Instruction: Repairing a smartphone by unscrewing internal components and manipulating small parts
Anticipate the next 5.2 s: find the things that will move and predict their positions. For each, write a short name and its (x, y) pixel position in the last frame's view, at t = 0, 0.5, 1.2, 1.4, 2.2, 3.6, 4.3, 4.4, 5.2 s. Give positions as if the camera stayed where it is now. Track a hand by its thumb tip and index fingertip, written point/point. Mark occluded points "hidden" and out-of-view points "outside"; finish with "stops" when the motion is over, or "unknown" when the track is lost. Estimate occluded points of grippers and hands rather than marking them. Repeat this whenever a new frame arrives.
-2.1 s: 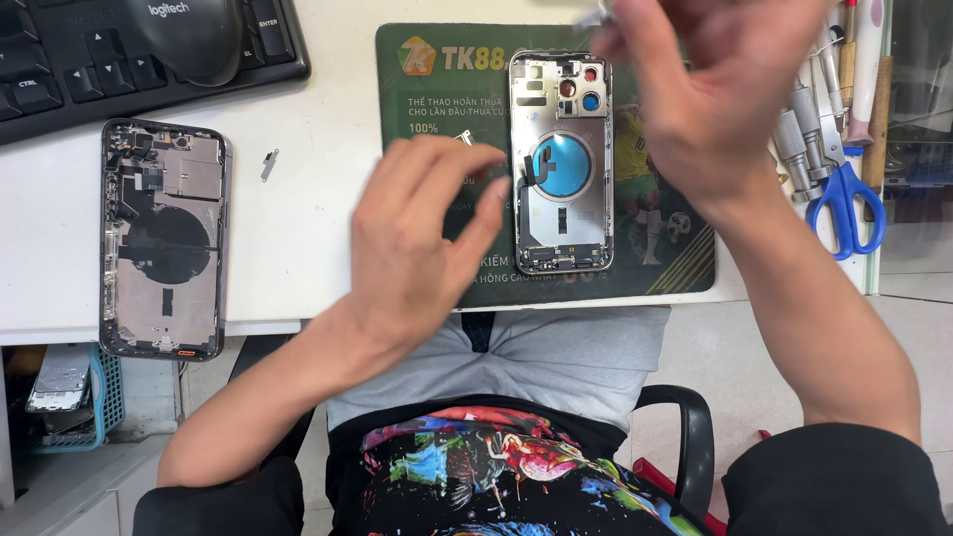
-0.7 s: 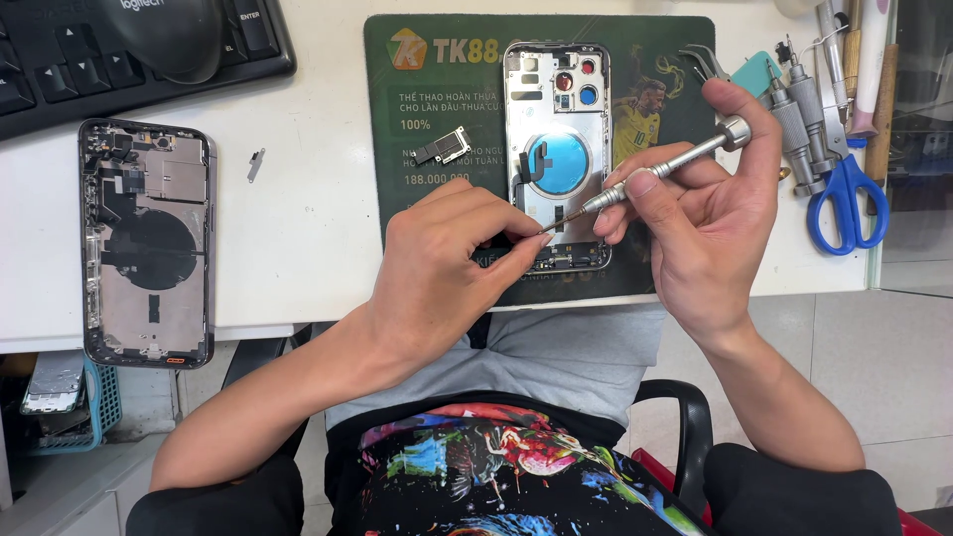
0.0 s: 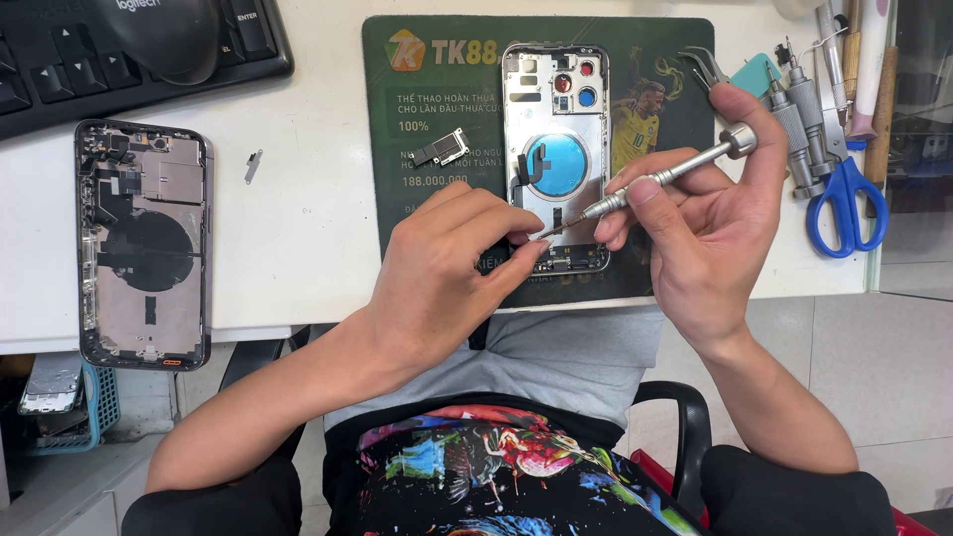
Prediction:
slim silver screwdriver: (655, 180) (746, 233) (730, 242) (726, 241) (757, 220) (743, 222) (739, 223) (738, 223) (747, 225)
left hand: (542, 236)/(534, 236) (585, 276)/(572, 241) (593, 261)/(575, 248) (593, 263)/(577, 248) (604, 273)/(590, 240) (597, 249)/(587, 248) (599, 246)/(588, 248) (600, 246)/(588, 248) (603, 272)/(587, 247)
right hand: (639, 178)/(718, 103) (726, 227)/(867, 206) (706, 237)/(830, 206) (706, 232)/(815, 207) (732, 215)/(887, 153) (724, 217)/(861, 158) (716, 215)/(844, 157) (715, 216)/(842, 158) (726, 215)/(889, 172)

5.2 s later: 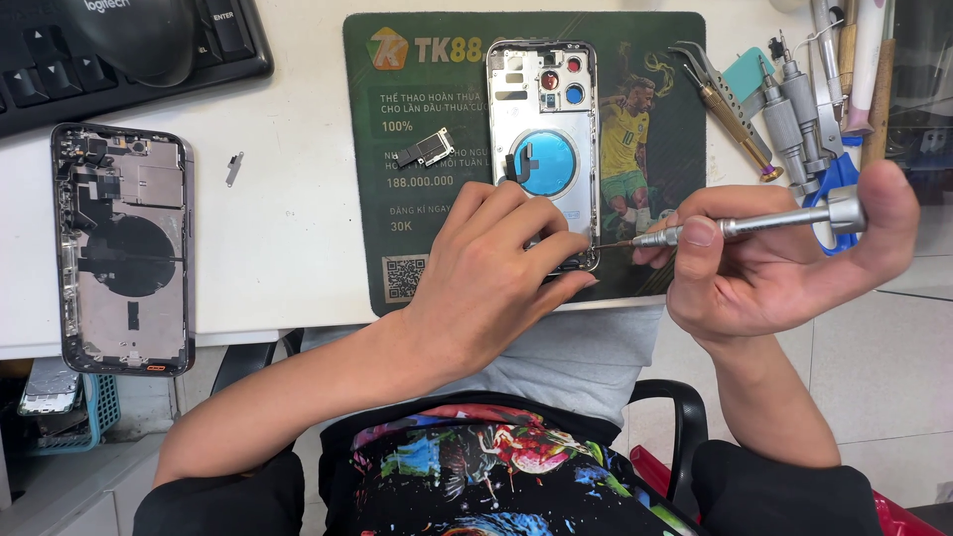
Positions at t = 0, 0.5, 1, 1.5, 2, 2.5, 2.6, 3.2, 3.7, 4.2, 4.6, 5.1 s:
slim silver screwdriver: (736, 226) (714, 221) (711, 221) (708, 223) (700, 238) (675, 248) (671, 241) (667, 245) stops
left hand: (592, 274)/(575, 248) (593, 268)/(566, 258) (593, 265)/(565, 261) (594, 258)/(573, 259) (593, 259)/(584, 248) (580, 252)/(581, 248) (578, 251)/(581, 248) (590, 260)/(571, 244) (589, 258)/(576, 247) (586, 257)/(571, 262) (583, 263)/(568, 273) (589, 264)/(569, 271)
right hand: (715, 216)/(879, 173) (691, 204)/(810, 161) (686, 204)/(802, 160) (681, 207)/(796, 169) (671, 232)/(780, 216) (657, 259)/(726, 245) (649, 252)/(709, 235) (644, 257)/(693, 239) (641, 263)/(697, 245) (644, 262)/(688, 251) (642, 266)/(694, 251) (649, 260)/(689, 247)

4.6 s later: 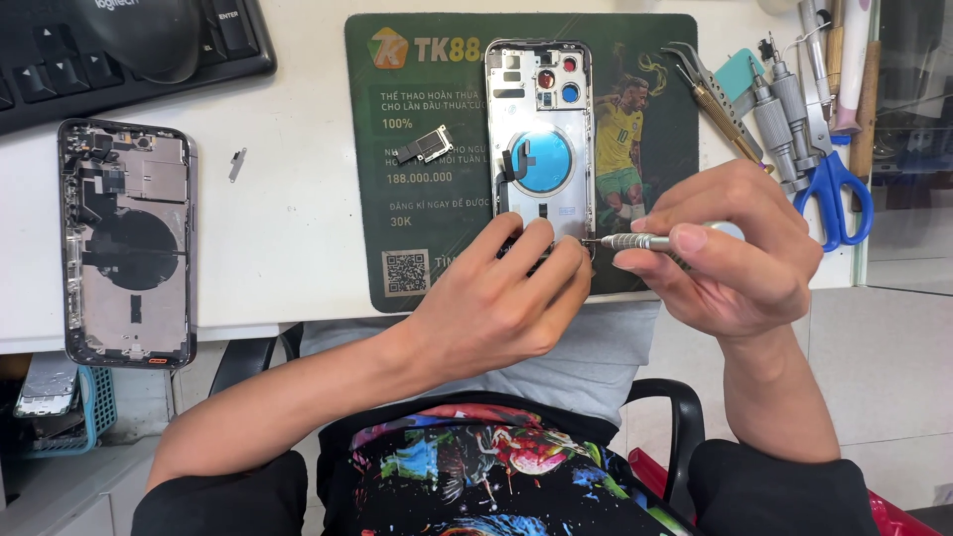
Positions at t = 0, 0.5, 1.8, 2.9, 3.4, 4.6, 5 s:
slim silver screwdriver: (658, 241) (656, 243) (667, 245) (801, 189) (791, 193) (635, 266) (620, 253)
small black and silver speaker module: (423, 146) (423, 146) (423, 146) (489, 190) (564, 252) stops
left hand: (579, 257)/(564, 267) (585, 257)/(566, 265) (581, 255)/(572, 259) (499, 201)/(464, 185) (575, 259)/(549, 245) (539, 241)/(549, 230) (540, 267)/(534, 248)
right hand: (636, 258)/(685, 242) (643, 252)/(680, 238) (636, 259)/(718, 244) (793, 180)/(947, 132) (788, 182)/(937, 130) (598, 257)/(597, 224) (576, 245)/(574, 240)

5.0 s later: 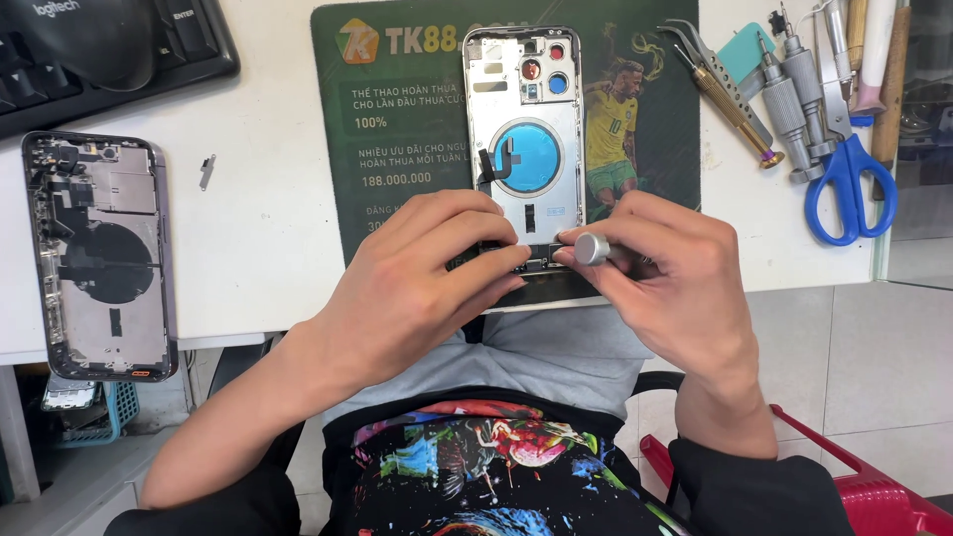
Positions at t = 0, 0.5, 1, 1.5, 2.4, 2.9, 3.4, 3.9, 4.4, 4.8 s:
silver phone housing with blue circle: (524, 149) (524, 149) (524, 149) (524, 149) (524, 149) (524, 149) (518, 172) (471, 208) (480, 205) (485, 204)
slim silver screwdriver: (614, 253) (626, 247) (631, 228) (659, 237) (740, 192) (714, 181) (627, 196) (596, 162) (726, 150) (729, 138)
small black and silver speaker module: (548, 255) (555, 255) (556, 256) (603, 231) (638, 210) (645, 162) (649, 163) stops
left hand: (524, 272)/(518, 253) (508, 253)/(529, 253) (511, 260)/(526, 257) (514, 264)/(527, 255) (528, 272)/(528, 238) (519, 271)/(529, 254) (543, 295)/(572, 294) (519, 281)/(485, 135) (517, 265)/(476, 137) (523, 278)/(476, 142)
right hand: (567, 245)/(564, 241) (571, 248)/(562, 241) (573, 245)/(566, 230) (610, 228)/(604, 221) (658, 216)/(669, 209) (670, 165)/(694, 182) (611, 178)/(584, 160) (575, 148)/(563, 117) (716, 139)/(713, 110) (724, 132)/(725, 105)

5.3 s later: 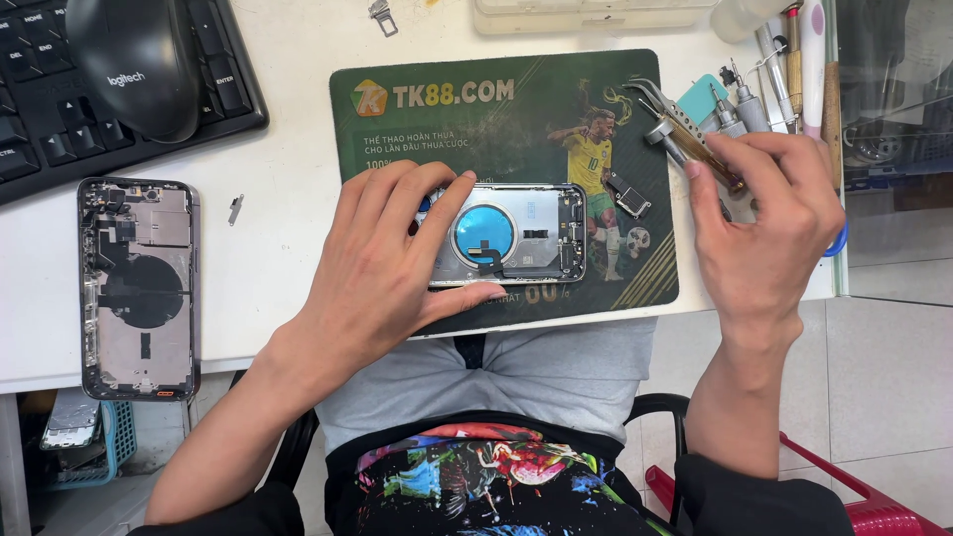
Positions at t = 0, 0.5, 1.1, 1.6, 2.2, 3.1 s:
left hand: (509, 285)/(467, 180) (509, 285)/(467, 178) (540, 295)/(549, 216) (552, 283)/(552, 203) (553, 283)/(555, 202) (559, 282)/(555, 194)

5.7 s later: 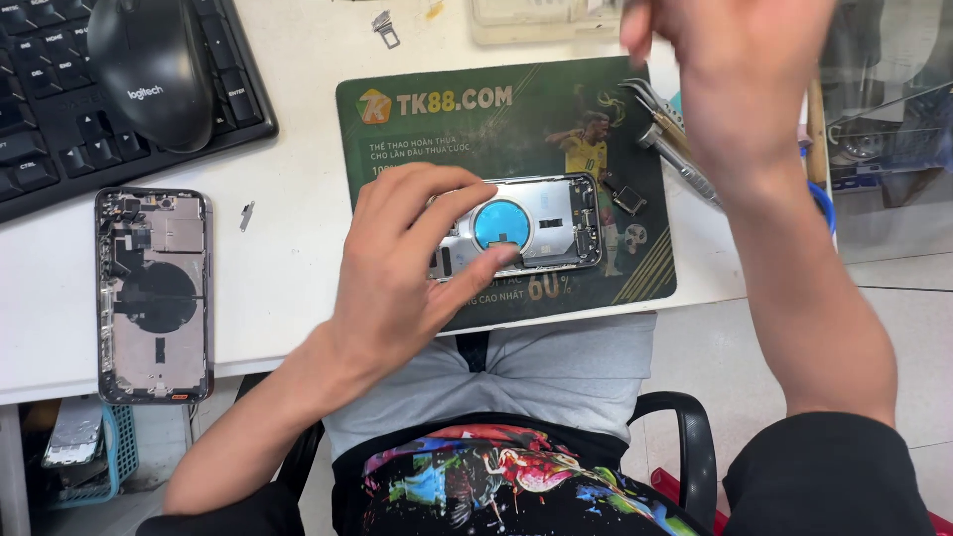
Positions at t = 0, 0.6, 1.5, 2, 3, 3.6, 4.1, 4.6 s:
thick grey screwdriver: hidden (608, 202) (667, 194) (696, 220) stops
gold screwdriver with purple end: (679, 137) (679, 137) (679, 137) (679, 134) (664, 211) (605, 205) stops
left hand: (515, 249)/(487, 192) (535, 248)/(522, 240) (528, 244)/(519, 248) (528, 240)/(515, 248) (529, 242)/(516, 252) (534, 254)/(520, 258) stops

